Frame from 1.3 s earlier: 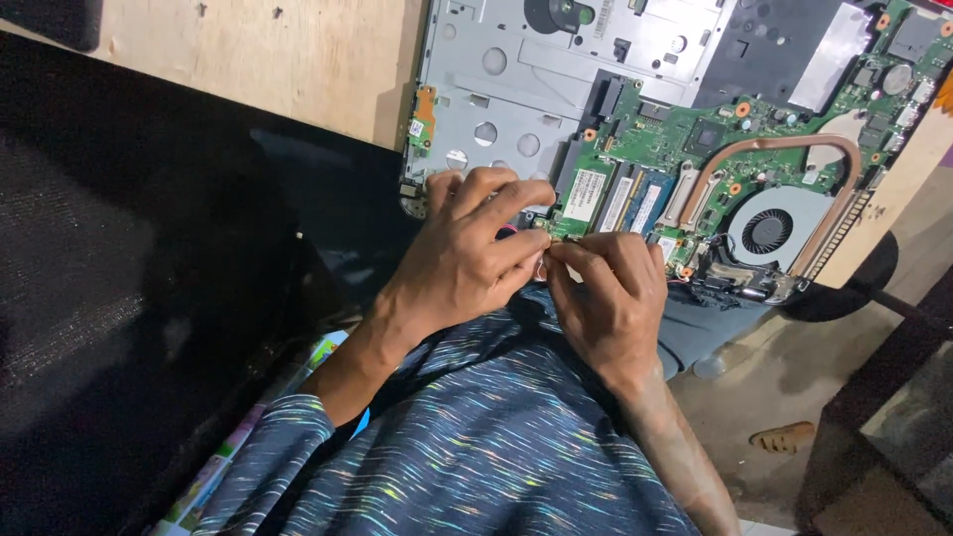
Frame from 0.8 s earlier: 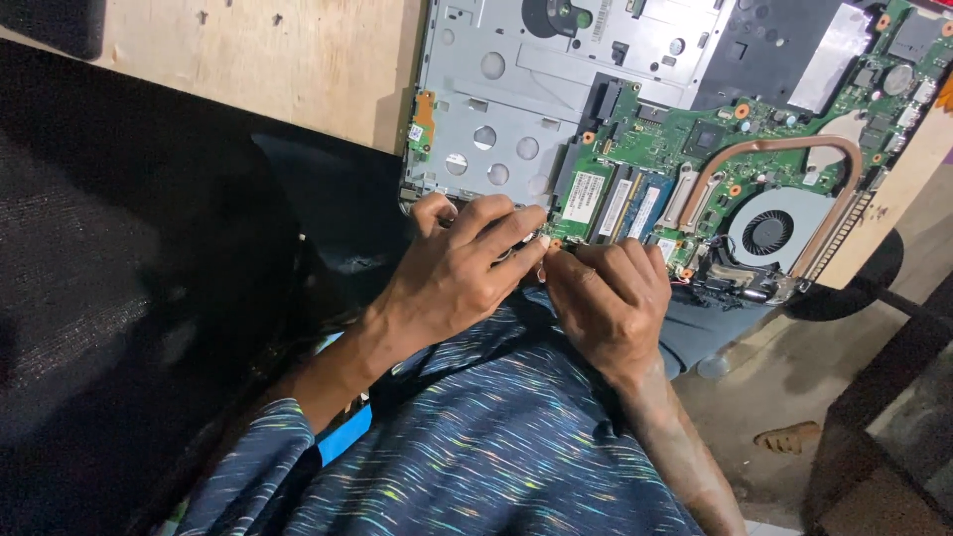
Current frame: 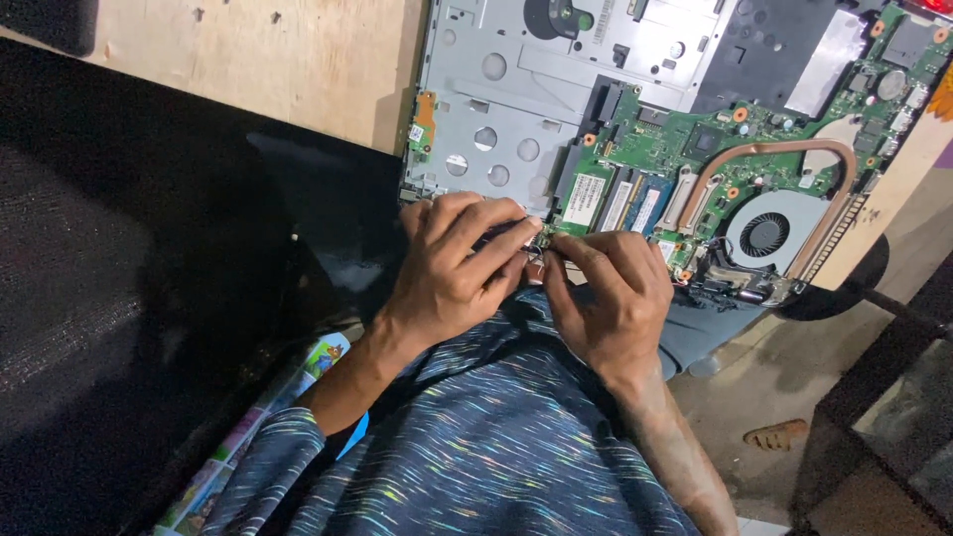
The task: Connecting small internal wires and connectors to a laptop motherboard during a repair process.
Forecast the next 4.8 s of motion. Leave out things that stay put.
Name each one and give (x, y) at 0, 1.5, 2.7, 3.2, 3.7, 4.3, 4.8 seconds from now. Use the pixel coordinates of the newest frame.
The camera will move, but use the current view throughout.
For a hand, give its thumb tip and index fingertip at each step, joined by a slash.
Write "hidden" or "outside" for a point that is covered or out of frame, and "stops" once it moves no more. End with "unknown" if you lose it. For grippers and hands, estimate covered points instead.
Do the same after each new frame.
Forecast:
thin white wire: (539, 259) (549, 281) stops
left hand: (528, 249)/(546, 224) (522, 238)/(529, 241) (528, 240)/(531, 239) (526, 243)/(536, 240) (526, 240)/(528, 242) (529, 240)/(526, 243) (536, 247)/(536, 242)
right hand: (549, 247)/(556, 241) (598, 255)/(590, 243) (588, 252)/(587, 242) (589, 253)/(586, 244) (584, 258)/(584, 246) (586, 262)/(580, 248) (588, 254)/(582, 246)

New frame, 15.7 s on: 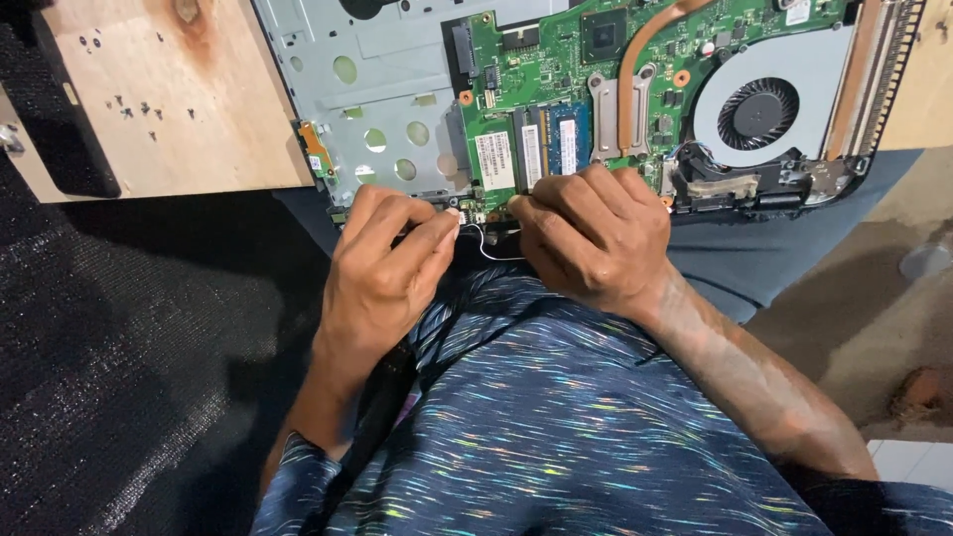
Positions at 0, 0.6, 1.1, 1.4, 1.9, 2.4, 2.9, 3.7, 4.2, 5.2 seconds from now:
red and black cable with white plug: (457, 217) (460, 218) (465, 216) (469, 216) (449, 228) (442, 220) (440, 215) (384, 230) stops
thin white wire: (485, 255) (485, 256) (486, 256) (489, 256) (488, 263) (491, 255) (491, 255) (490, 259) (513, 233) (532, 224)
left hand: (457, 222)/(459, 216) (463, 224)/(463, 218) (464, 216)/(464, 212) (470, 213)/(465, 214) (439, 225)/(449, 214) (449, 240)/(478, 204) (451, 239)/(470, 213) (455, 300)/(460, 294) (530, 234)/(528, 239) (548, 226)/(547, 224)
right hand: (531, 198)/(524, 205) (528, 200)/(521, 204) (526, 199)/(516, 205) (529, 198)/(516, 204) (548, 229)/(530, 222) (544, 244)/(543, 221) (635, 253)/(633, 248) (563, 244)/(562, 231) (563, 239)/(561, 223) (572, 233)/(568, 225)

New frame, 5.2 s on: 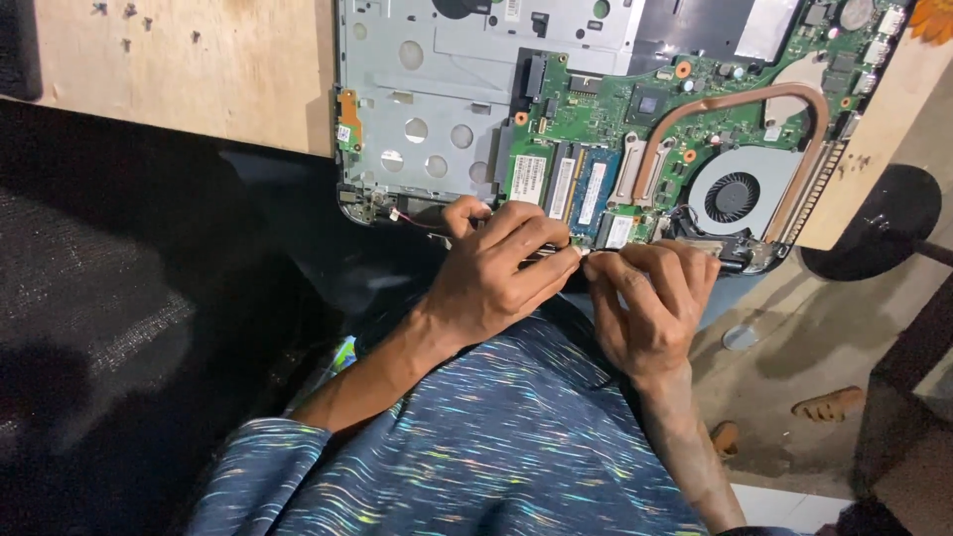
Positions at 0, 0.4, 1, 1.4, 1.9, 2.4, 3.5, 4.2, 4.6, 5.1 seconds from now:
left hand: (580, 255)/(581, 253) (579, 245)/(565, 258) (578, 245)/(571, 256) (575, 247)/(575, 251) (576, 249)/(573, 251) (573, 241)/(575, 245) (575, 237)/(565, 244) (575, 228)/(566, 233) (573, 223)/(572, 229) (570, 235)/(575, 228)
right hand: (596, 265)/(591, 258) (591, 256)/(593, 255) (591, 249)/(596, 253) (593, 249)/(596, 253) (589, 249)/(596, 259) (586, 245)/(599, 256) (594, 253)/(600, 248) (585, 250)/(594, 248) (593, 256)/(608, 251) (584, 258)/(602, 246)

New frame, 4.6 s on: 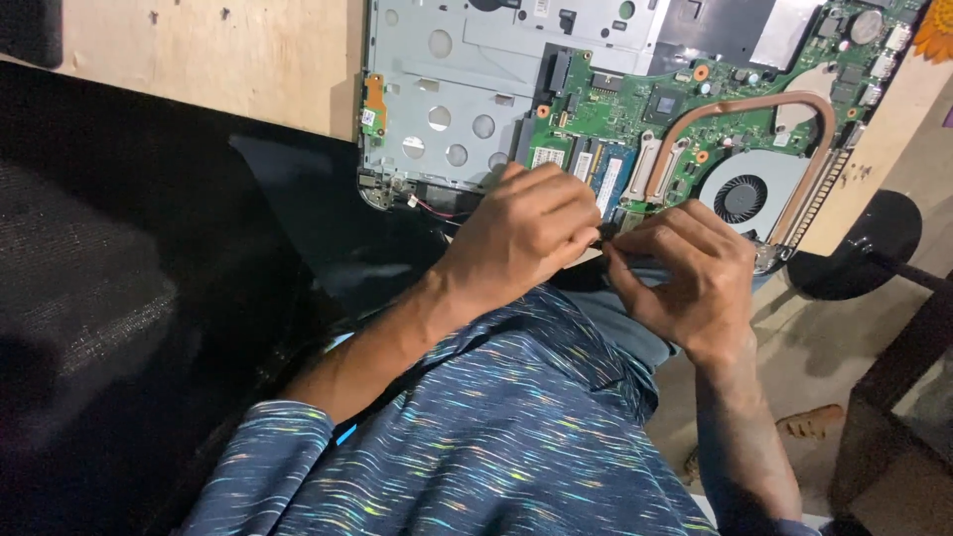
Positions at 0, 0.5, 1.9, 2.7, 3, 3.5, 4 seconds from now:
thin white wire: (602, 241) (598, 241) (600, 245) (582, 249) (586, 245) (582, 244) (602, 237)
left hand: (590, 221)/(589, 227) (586, 233)/(592, 225) (588, 228)/(586, 231) (568, 247)/(571, 236) (573, 227)/(563, 236) (557, 228)/(559, 237) (600, 242)/(594, 249)
right hand: (608, 254)/(621, 251) (598, 257)/(615, 245) (601, 249)/(616, 252) (627, 264)/(629, 263) (606, 267)/(608, 262) (615, 260)/(614, 244) (641, 286)/(637, 270)

